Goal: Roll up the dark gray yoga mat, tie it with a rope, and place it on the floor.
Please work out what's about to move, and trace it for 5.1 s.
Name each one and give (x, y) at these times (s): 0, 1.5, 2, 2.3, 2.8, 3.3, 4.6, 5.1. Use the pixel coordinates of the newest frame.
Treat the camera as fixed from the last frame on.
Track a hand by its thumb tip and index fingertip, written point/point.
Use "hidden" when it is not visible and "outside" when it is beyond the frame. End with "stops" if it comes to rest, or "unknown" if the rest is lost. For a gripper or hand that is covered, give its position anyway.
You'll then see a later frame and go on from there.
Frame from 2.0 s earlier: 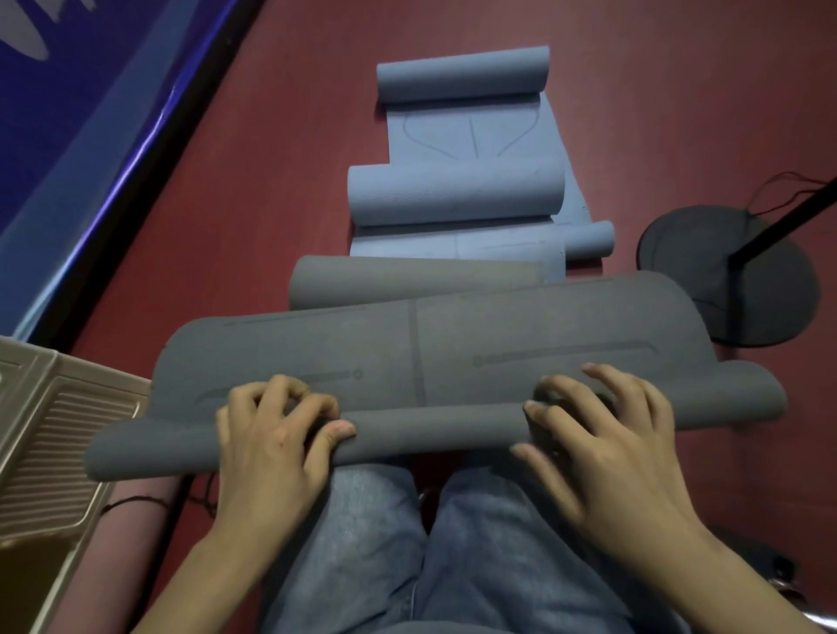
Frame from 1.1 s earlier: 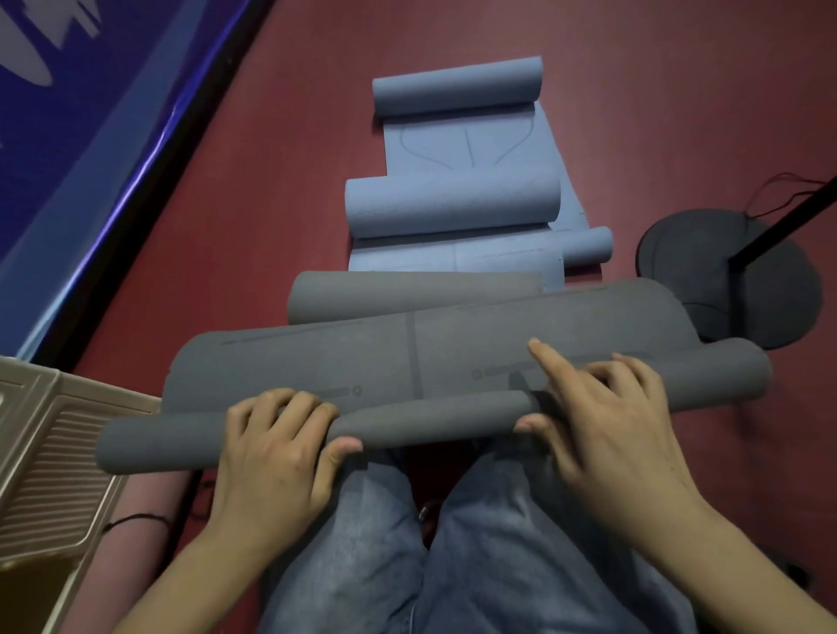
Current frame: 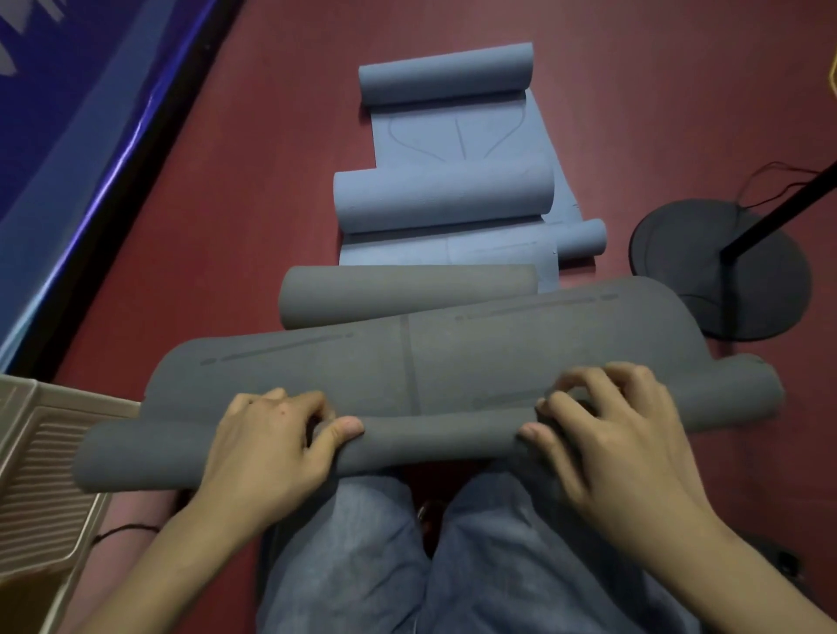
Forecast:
dark gray yoga mat: (429, 408) (436, 441) (417, 432) (419, 417) (415, 403) (404, 384) (408, 348) (435, 434)
left hand: (354, 418)/(321, 431) (338, 531)/(337, 494) (345, 525)/(341, 475) (355, 479)/(349, 412) (361, 486)/(360, 438) (363, 455)/(362, 397) (375, 372)/(380, 335) (383, 536)/(399, 475)
right hand: (529, 420)/(558, 423) (522, 516)/(571, 468) (524, 493)/(498, 449) (486, 444)/(468, 405) (487, 448)/(464, 402) (461, 403)/(430, 365) (444, 355)/(425, 321) (511, 498)/(481, 458)

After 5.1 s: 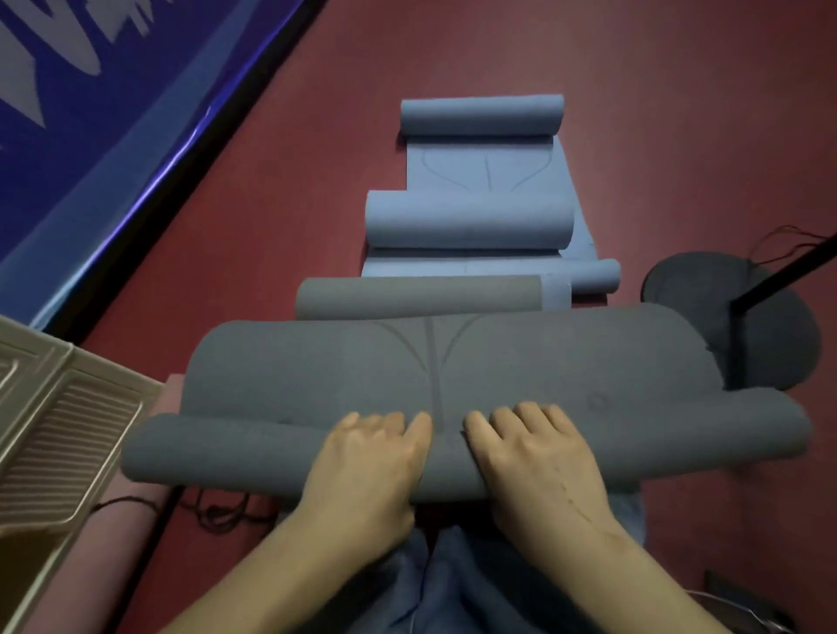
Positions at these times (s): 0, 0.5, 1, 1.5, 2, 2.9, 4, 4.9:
dark gray yoga mat: (449, 431) (455, 472) (455, 454) (462, 437) (447, 431) (449, 406) (454, 386) (453, 370)
left hand: (391, 522)/(412, 464) (410, 538)/(413, 481) (403, 511)/(408, 455) (397, 511)/(413, 459) (409, 481)/(411, 428) (422, 449)/(419, 404) (400, 453)/(415, 400) (434, 405)/(421, 345)
right hand: (514, 499)/(490, 456) (494, 526)/(478, 481) (493, 525)/(473, 475) (518, 491)/(504, 459) (481, 457)/(461, 420) (498, 456)/(485, 412) (480, 422)/(471, 368) (494, 410)/(464, 356)

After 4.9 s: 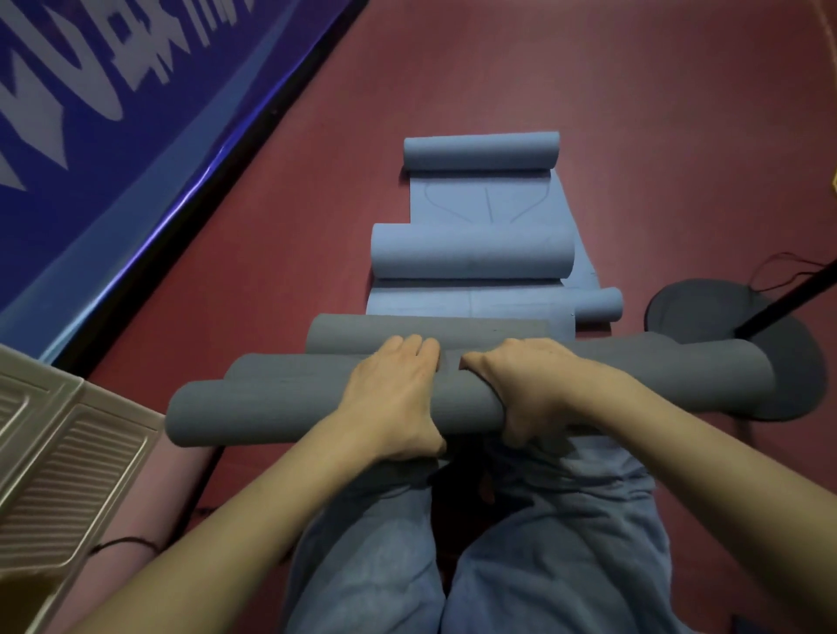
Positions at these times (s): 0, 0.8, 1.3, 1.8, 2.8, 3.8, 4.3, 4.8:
dark gray yoga mat: (464, 396) (471, 375) (475, 435) (476, 519) (476, 460) (463, 412) (460, 391) (457, 382)
left hand: (445, 431)/(432, 371) (432, 409)/(430, 361) (423, 474)/(422, 425) (412, 592)/(412, 528) (422, 546)/(431, 462) (439, 476)/(446, 357) (431, 442)/(431, 379) (441, 433)/(452, 352)
right hand: (506, 436)/(474, 382) (518, 416)/(509, 349) (528, 478)/(524, 414) (564, 594)/(541, 521) (533, 482)/(527, 439) (520, 476)/(490, 420) (488, 437)/(469, 359) (487, 406)/(475, 355)

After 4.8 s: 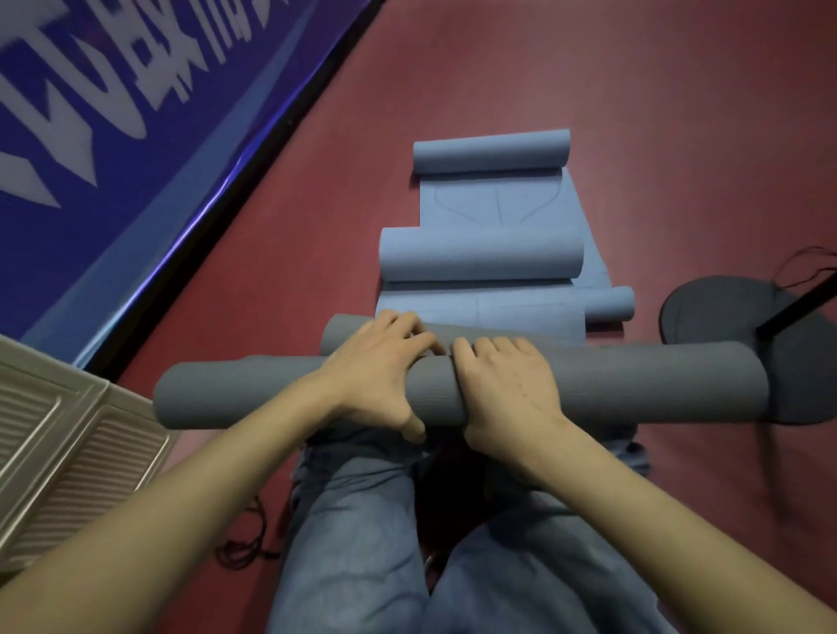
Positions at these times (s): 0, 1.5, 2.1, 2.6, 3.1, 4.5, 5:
dark gray yoga mat: (442, 388) (456, 475) (451, 452) (455, 429) (455, 400) (457, 361) (464, 369)
left hand: (424, 438)/(439, 359) (386, 547)/(373, 481) (396, 514)/(379, 417) (403, 492)/(383, 414) (415, 459)/(403, 376) (417, 428)/(398, 336) (416, 418)/(400, 352)
right hand: (472, 412)/(460, 362) (531, 566)/(504, 458) (529, 529)/(522, 462) (487, 485)/(504, 391) (508, 446)/(491, 381) (490, 408)/(486, 335) (502, 405)/(494, 343)

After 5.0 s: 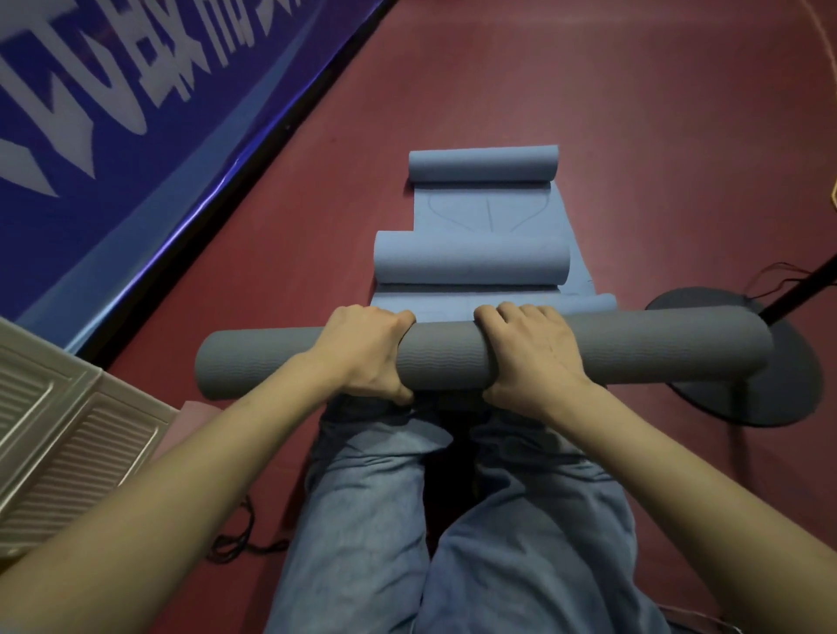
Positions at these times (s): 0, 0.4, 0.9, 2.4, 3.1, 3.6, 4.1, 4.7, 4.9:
dark gray yoga mat: (458, 356) (458, 399) (450, 425) (451, 369) (471, 358) (468, 345) (467, 341) (465, 345) (464, 363)
left hand: (412, 400)/(397, 339) (402, 451)/(386, 380) (400, 494)/(392, 411) (417, 410)/(407, 341) (410, 404)/(404, 343) (419, 385)/(413, 322) (412, 387)/(404, 328) (411, 389)/(406, 326) (403, 412)/(394, 343)
right hand: (492, 389)/(486, 331) (492, 441)/(488, 374) (478, 477)/(479, 411) (492, 424)/(470, 346) (481, 402)/(473, 323) (504, 385)/(487, 328) (499, 382)/(487, 325) (492, 388)/(490, 316) (503, 412)/(496, 335)

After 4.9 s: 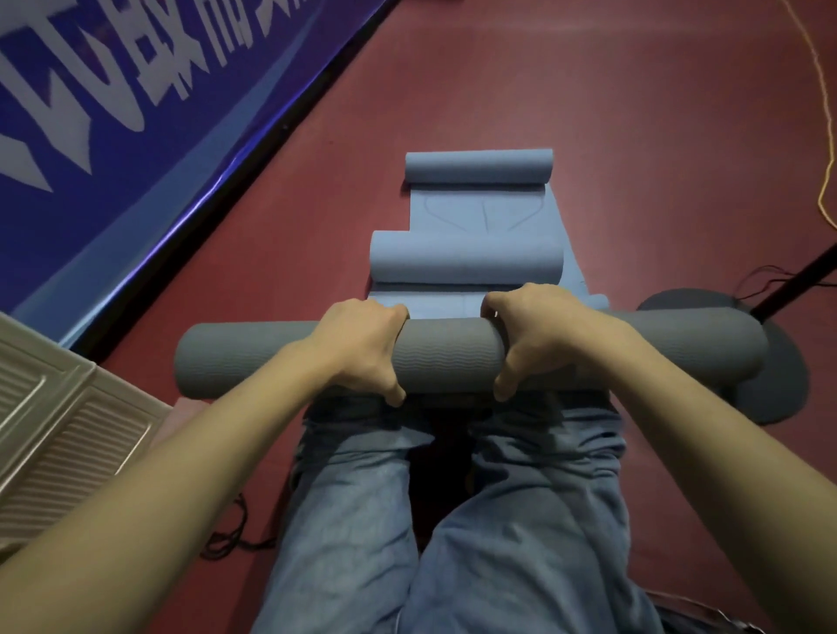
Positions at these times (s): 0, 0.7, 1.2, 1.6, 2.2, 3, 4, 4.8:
dark gray yoga mat: (460, 354) (468, 431) (458, 406) (452, 397) (457, 378) (453, 348) (456, 373) (449, 387)
left hand: (401, 402)/(393, 335) (411, 505)/(400, 423) (413, 461)/(404, 406) (418, 442)/(428, 368) (425, 434)/(411, 360) (429, 378)/(425, 307) (400, 423)/(390, 355) (407, 436)/(442, 349)
right hand: (498, 401)/(492, 328) (511, 498)/(493, 410) (491, 482)/(476, 358) (490, 454)/(477, 370) (491, 424)/(468, 356) (497, 392)/(486, 326) (498, 419)/(479, 342) (481, 400)/(493, 365)

